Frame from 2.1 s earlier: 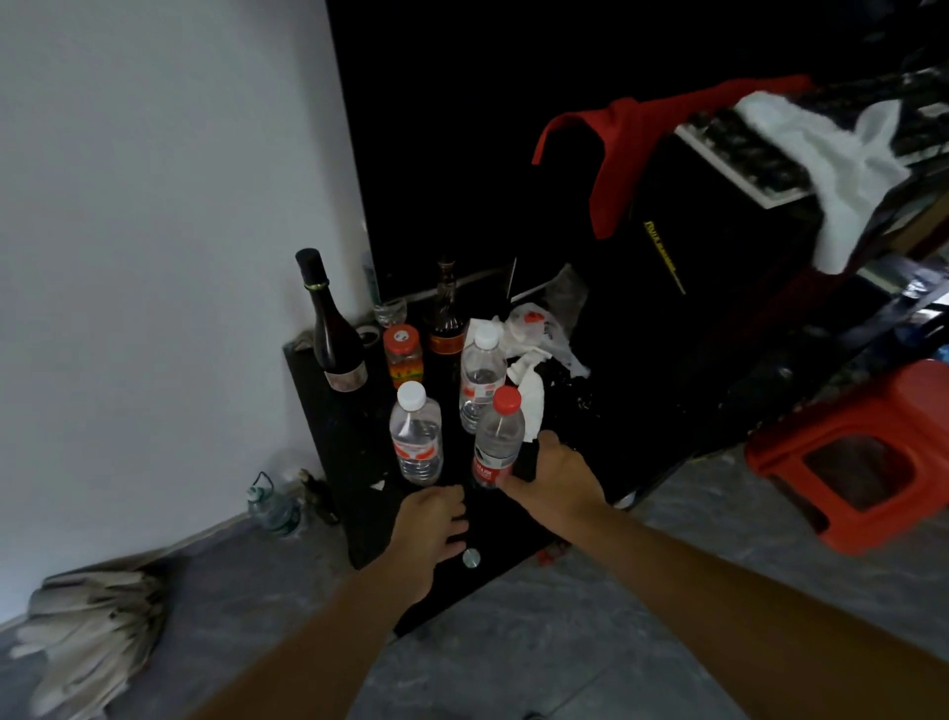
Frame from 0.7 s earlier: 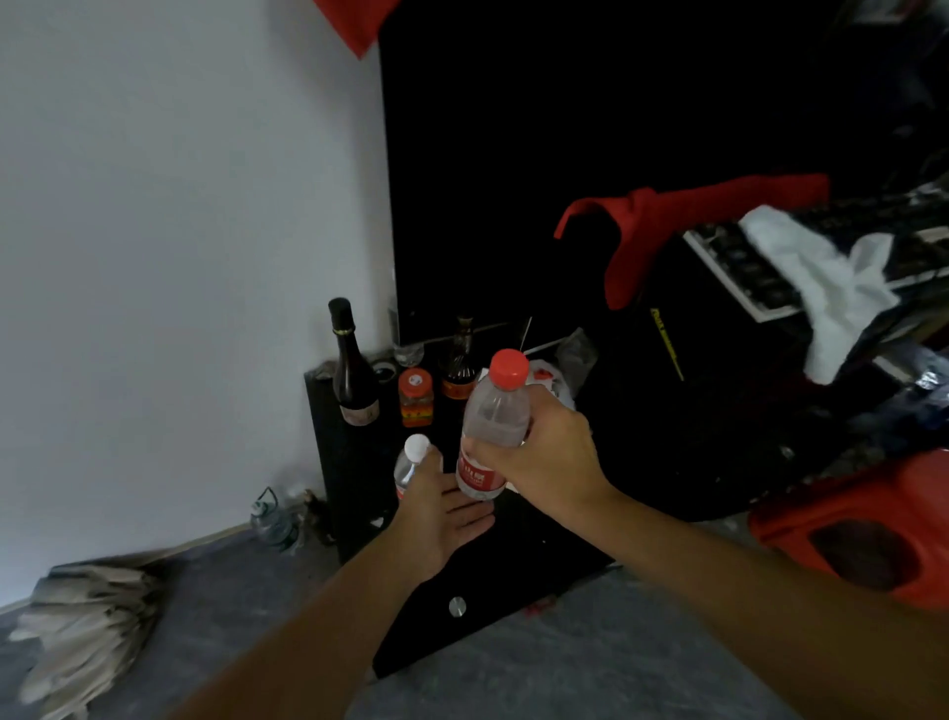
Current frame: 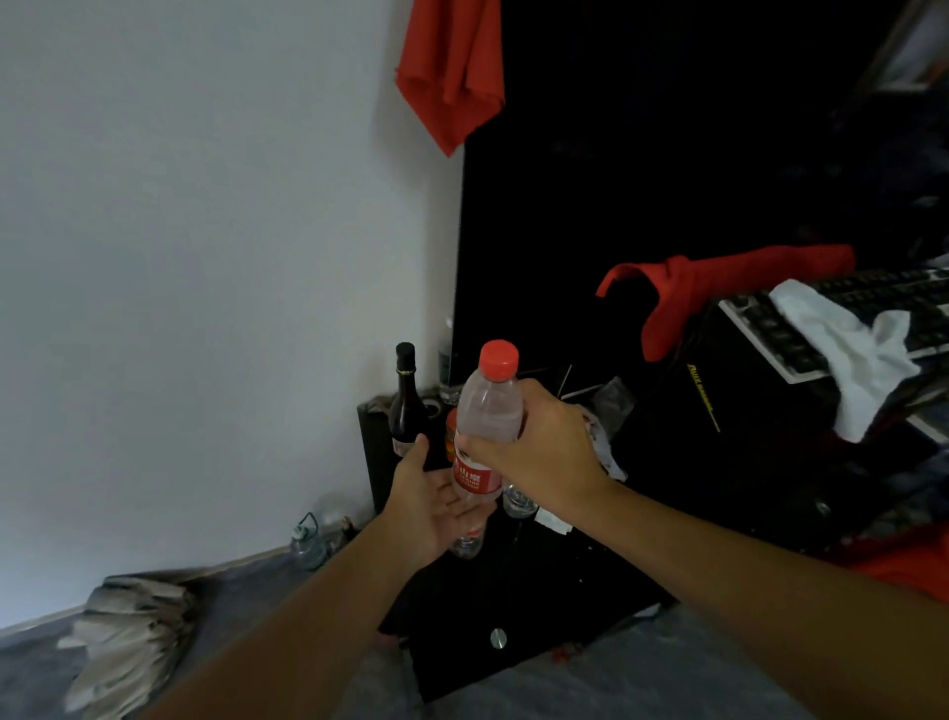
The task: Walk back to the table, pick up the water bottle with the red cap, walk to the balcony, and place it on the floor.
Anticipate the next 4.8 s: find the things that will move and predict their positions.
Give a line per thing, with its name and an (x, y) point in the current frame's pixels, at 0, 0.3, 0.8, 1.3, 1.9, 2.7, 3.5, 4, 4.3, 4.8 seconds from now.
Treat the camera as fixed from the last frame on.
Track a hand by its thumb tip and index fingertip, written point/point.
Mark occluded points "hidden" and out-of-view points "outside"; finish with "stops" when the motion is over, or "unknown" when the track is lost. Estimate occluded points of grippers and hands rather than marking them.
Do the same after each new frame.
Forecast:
clear water bottle with red cap and red label: (488, 423) (434, 423) (281, 473) outside hidden hidden hidden hidden hidden hidden
left hand: (435, 435)/(482, 476) (385, 436)/(438, 473) (237, 502)/(320, 520) outside unknown
right hand: (460, 435)/(492, 394) (402, 435)/(439, 396) (241, 505)/(281, 447) outside unknown

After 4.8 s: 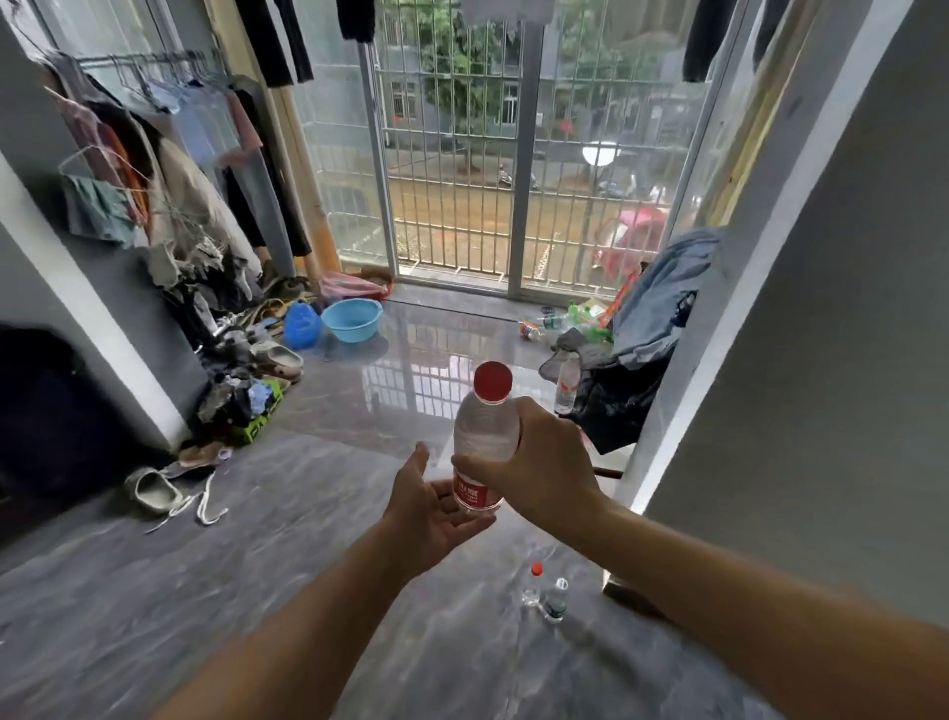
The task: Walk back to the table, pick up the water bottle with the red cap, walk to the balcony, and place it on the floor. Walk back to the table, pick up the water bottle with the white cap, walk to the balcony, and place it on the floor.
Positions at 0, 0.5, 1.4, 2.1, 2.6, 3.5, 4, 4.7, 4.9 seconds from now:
clear water bottle with red cap and red label: (485, 439) (444, 380) (445, 503) (485, 566) (490, 573) (490, 563) stops
left hand: (432, 444)/(477, 489) (409, 396)/(448, 433) (418, 497)/(434, 517) (470, 551)/(478, 570) (474, 557)/(480, 573) (467, 541)/(463, 550) (463, 476)/(454, 479) (463, 347)/(447, 354) (479, 337)/(463, 343)
right hand: (450, 455)/(490, 415) (421, 395)/(448, 371) (431, 509)/(449, 495) (474, 570)/(489, 562) (478, 576)/(494, 569) (480, 556)/(501, 546) (484, 487)/(504, 498) (503, 354)/(529, 350) (515, 347)/(542, 348)

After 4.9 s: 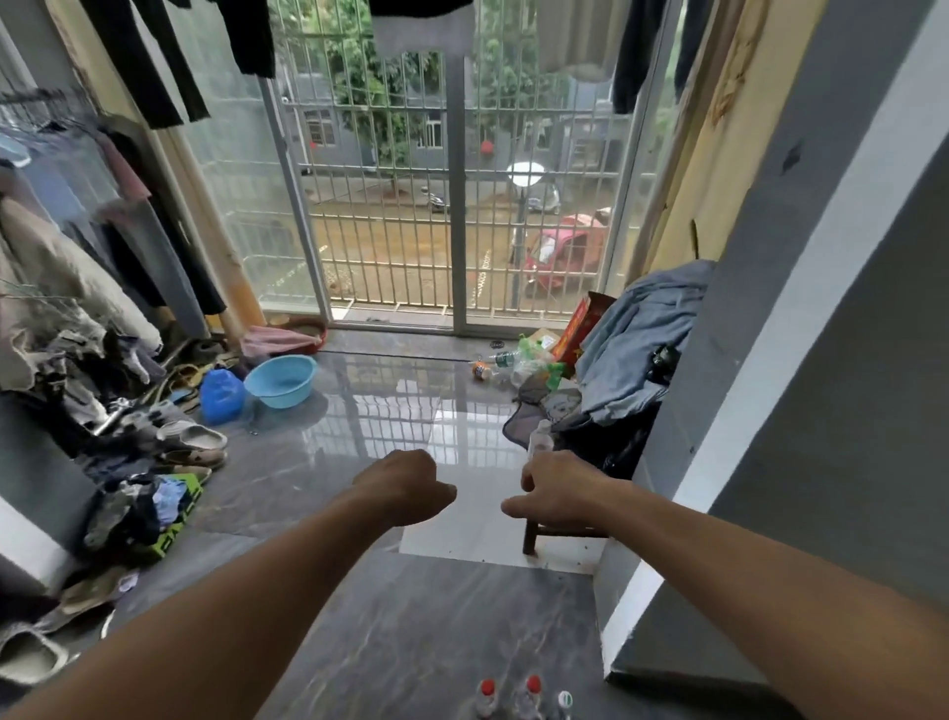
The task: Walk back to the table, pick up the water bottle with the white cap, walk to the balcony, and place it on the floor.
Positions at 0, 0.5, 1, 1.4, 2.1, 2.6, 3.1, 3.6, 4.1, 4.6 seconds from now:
left hand: (450, 484)/(428, 489) (569, 534)/(540, 531) outside unknown
right hand: (504, 503)/(542, 504) (636, 570)/(684, 591) outside unknown

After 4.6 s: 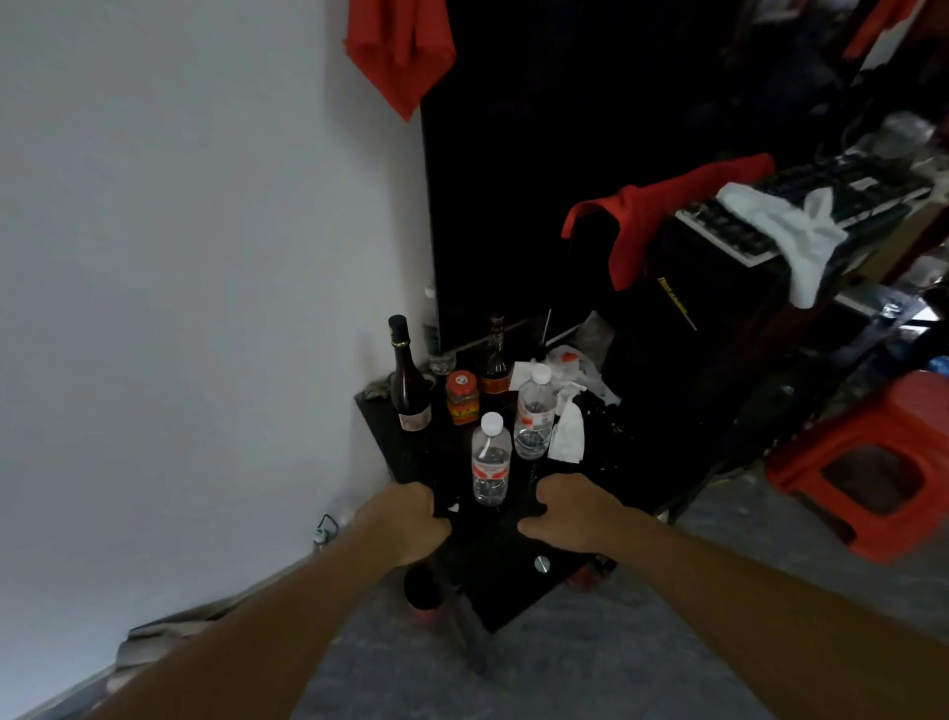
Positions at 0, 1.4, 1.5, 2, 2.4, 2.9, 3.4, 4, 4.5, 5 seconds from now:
clear water bottle with white cap: (491, 460) (486, 441) (481, 430) (452, 359) (403, 354) (293, 392) (57, 549) hidden hidden hidden
left hand: (447, 519)/(428, 525) (448, 465)/(472, 483) (444, 459)/(468, 479) (413, 390)/(454, 411) (365, 385)/(415, 407) (262, 424)/(327, 443) (31, 608)/(145, 583) outside unknown
right hand: (517, 522)/(544, 516) (476, 453)/(484, 425) (473, 442)/(480, 412) (439, 369)/(448, 338) (388, 367)/(399, 333) (266, 410)/(284, 364) (1, 600)/(28, 519) unknown

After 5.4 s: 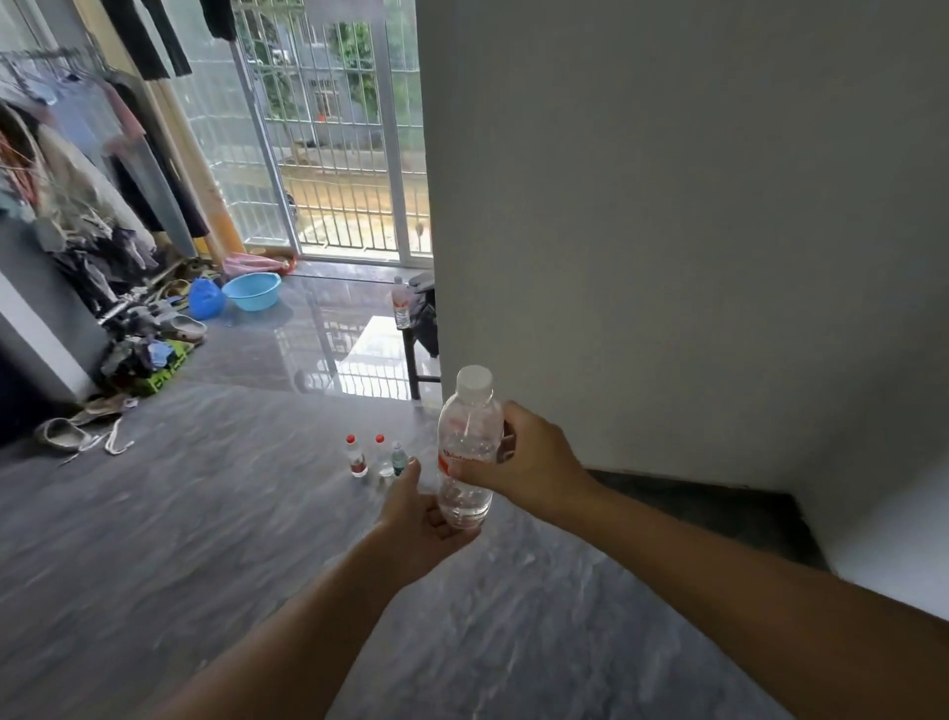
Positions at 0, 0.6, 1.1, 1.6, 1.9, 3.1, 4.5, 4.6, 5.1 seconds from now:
clear water bottle with white cap: (469, 450) (382, 324) (374, 271) (361, 260) (374, 277) (419, 438) (423, 454) stops
left hand: (424, 460)/(472, 501) (364, 358)/(399, 388) (359, 311)/(389, 337) (356, 297)/(378, 318) (367, 309)/(386, 331) (411, 451)/(408, 451) (403, 429)/(395, 431) (400, 415)/(393, 415) (405, 323)/(396, 324)
right hand: (444, 462)/(472, 418) (366, 334)/(389, 316) (362, 284)/(381, 272) (353, 273)/(370, 262) (365, 289)/(382, 280) (414, 445)/(424, 436) (420, 438)/(431, 430) (418, 423)/(429, 420) (419, 332)/(433, 333)

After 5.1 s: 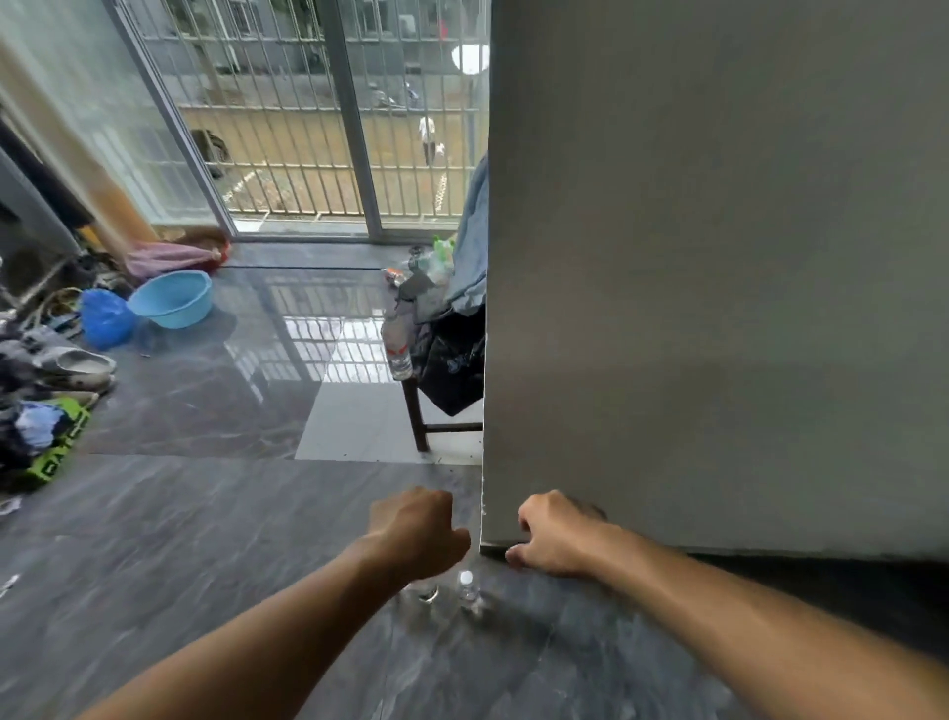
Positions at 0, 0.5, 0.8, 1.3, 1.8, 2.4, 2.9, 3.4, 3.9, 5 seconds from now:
left hand: (466, 522)/(445, 523) (551, 492)/(524, 473) (608, 556)/(586, 512) outside unknown
right hand: (504, 547)/(526, 530) (596, 526)/(634, 506) (654, 633)/(707, 610) outside unknown

